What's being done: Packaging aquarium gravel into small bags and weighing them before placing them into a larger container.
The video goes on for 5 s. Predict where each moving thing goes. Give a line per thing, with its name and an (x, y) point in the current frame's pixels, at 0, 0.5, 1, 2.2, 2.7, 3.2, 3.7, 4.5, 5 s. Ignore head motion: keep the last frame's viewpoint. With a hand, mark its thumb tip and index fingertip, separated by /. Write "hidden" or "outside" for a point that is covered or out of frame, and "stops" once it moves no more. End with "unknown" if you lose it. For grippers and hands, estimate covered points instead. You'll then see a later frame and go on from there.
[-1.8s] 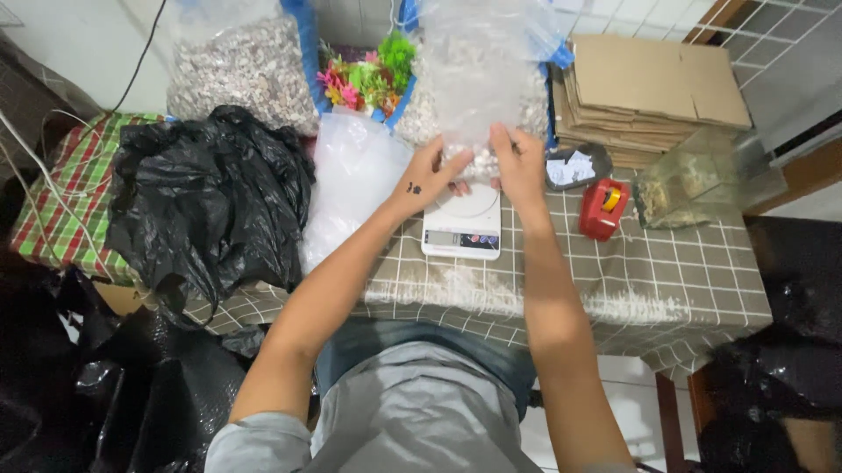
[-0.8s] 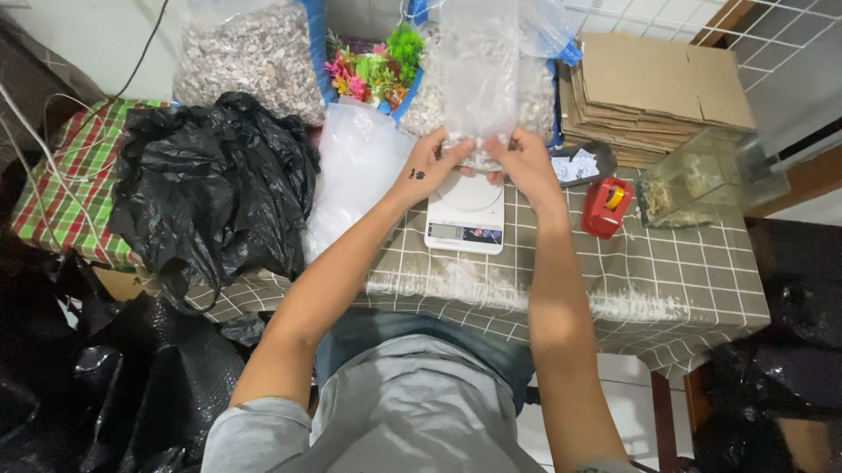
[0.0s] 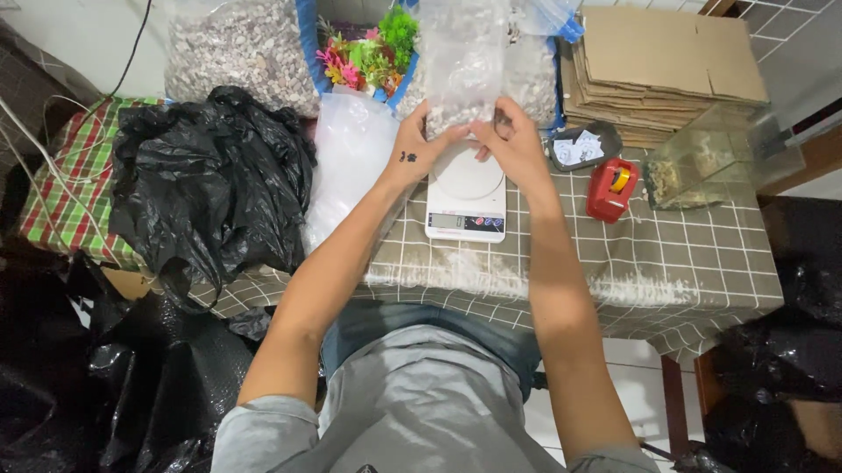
small clear bag of gravel: (463, 108) (472, 112) (473, 115) (486, 124) (475, 117) (480, 117) (469, 130) stops
left hand: (468, 130)/(452, 101) (467, 126)/(460, 103) (464, 122)/(461, 101) (453, 146)/(481, 114) (462, 116)/(455, 135) (464, 119)/(457, 92) (454, 113)/(456, 98) (460, 136)/(473, 117) (461, 124)/(456, 125)
right hand: (474, 123)/(479, 112) (476, 124)/(480, 113) (477, 124)/(486, 93) (499, 115)/(506, 86) (518, 90)/(496, 76) (498, 116)/(499, 84) (483, 115)/(483, 101) (499, 120)/(494, 104) (493, 109)/(488, 95)

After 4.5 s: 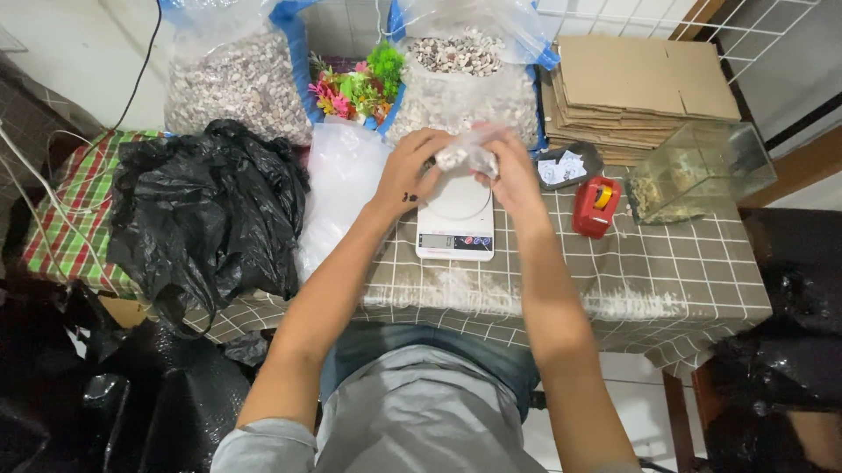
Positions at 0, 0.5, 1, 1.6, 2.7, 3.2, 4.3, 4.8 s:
small clear bag of gravel: (466, 156) (459, 157) (456, 175) stops
black plastic carrier bag: hidden hidden hidden hidden hidden (204, 229) (448, 206) (451, 191)
left hand: (446, 160)/(457, 143) (445, 150)/(441, 151) (443, 158)/(436, 166) (443, 156)/(448, 155) (326, 192)/(320, 171) (161, 206)/(144, 176) (431, 175)/(435, 173) (460, 207)/(451, 176)
right hand: (483, 144)/(478, 129) (476, 134)/(470, 121) (468, 152)/(464, 147) (465, 161)/(464, 155) (350, 219)/(338, 201) (217, 228)/(193, 200) (450, 219)/(465, 159) (488, 178)/(482, 152)

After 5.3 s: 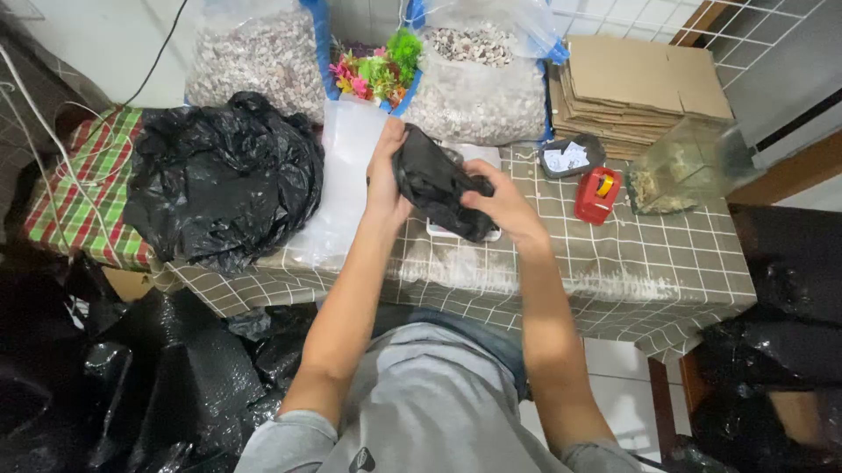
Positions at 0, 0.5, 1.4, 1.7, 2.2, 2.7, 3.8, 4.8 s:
small clear bag of gravel: (469, 162) (469, 162) (469, 162) (469, 162) (469, 162) (469, 162) (591, 132) (467, 159)
black plastic carrier bag: (442, 184) (484, 183) (473, 177) (469, 165) (467, 161) (412, 98) (475, 153) (468, 155)
left hand: (409, 137)/(406, 130) (467, 187)/(466, 150) (444, 172)/(452, 143) (417, 159)/(441, 157) (434, 178)/(438, 134) (383, 131)/(361, 96) (431, 161)/(439, 140) (444, 179)/(460, 154)
right hand: (463, 193)/(461, 165) (513, 157)/(509, 148) (504, 170)/(502, 146) (513, 159)/(512, 136) (499, 168)/(510, 132) (540, 140)/(539, 133) (604, 144)/(631, 143) (503, 157)/(507, 144)

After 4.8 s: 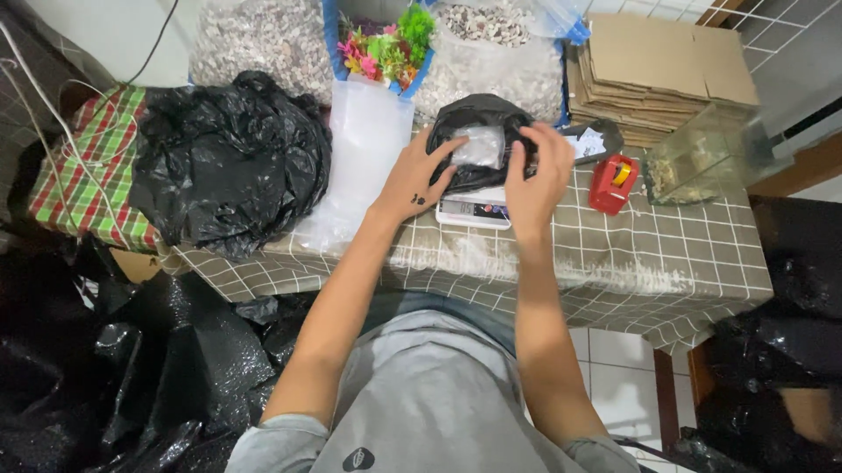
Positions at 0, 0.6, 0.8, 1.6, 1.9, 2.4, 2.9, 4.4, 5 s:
black plastic carrier bag: (479, 142) (499, 142) (499, 134) (487, 139) (496, 132) (489, 114) (493, 110) (521, 79) (502, 96)
left hand: (453, 166)/(470, 140) (454, 163)/(456, 156) (452, 163)/(454, 152) (447, 160)/(455, 127) (438, 157)/(447, 127) (431, 14)/(444, 20) (481, 138)/(420, 89) (447, 100)/(449, 79) (473, 122)/(475, 127)
right hand: (515, 144)/(520, 130) (572, 126)/(584, 98) (574, 139)/(587, 97) (527, 155)/(537, 93) (501, 154)/(512, 114) (549, 108)/(557, 100) (532, 118)/(541, 100) (552, 107)/(554, 93) (577, 107)/(568, 100)

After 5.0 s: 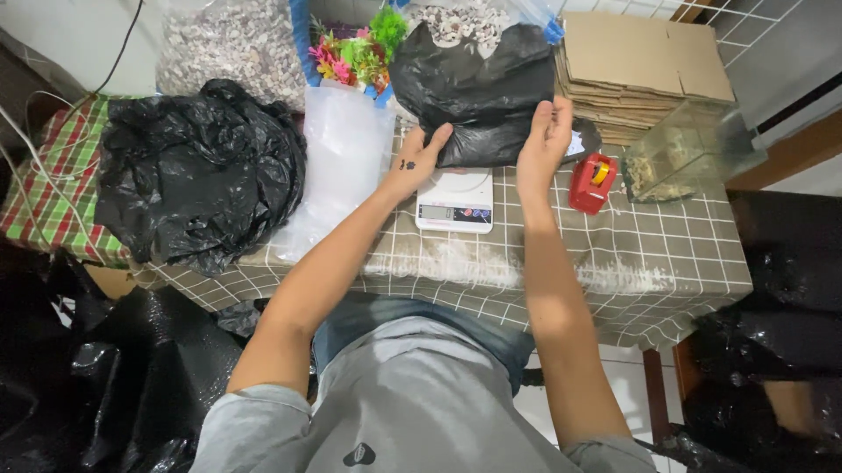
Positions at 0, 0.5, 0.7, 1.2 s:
black plastic carrier bag: (476, 97) (443, 93) (456, 93) (445, 71)
left hand: (448, 124)/(452, 129) (428, 99)/(425, 102) (453, 99)/(433, 104) (425, 116)/(444, 102)
right hand: (551, 106)/(541, 100) (493, 119)/(493, 114) (500, 111)/(504, 103) (469, 51)/(477, 66)

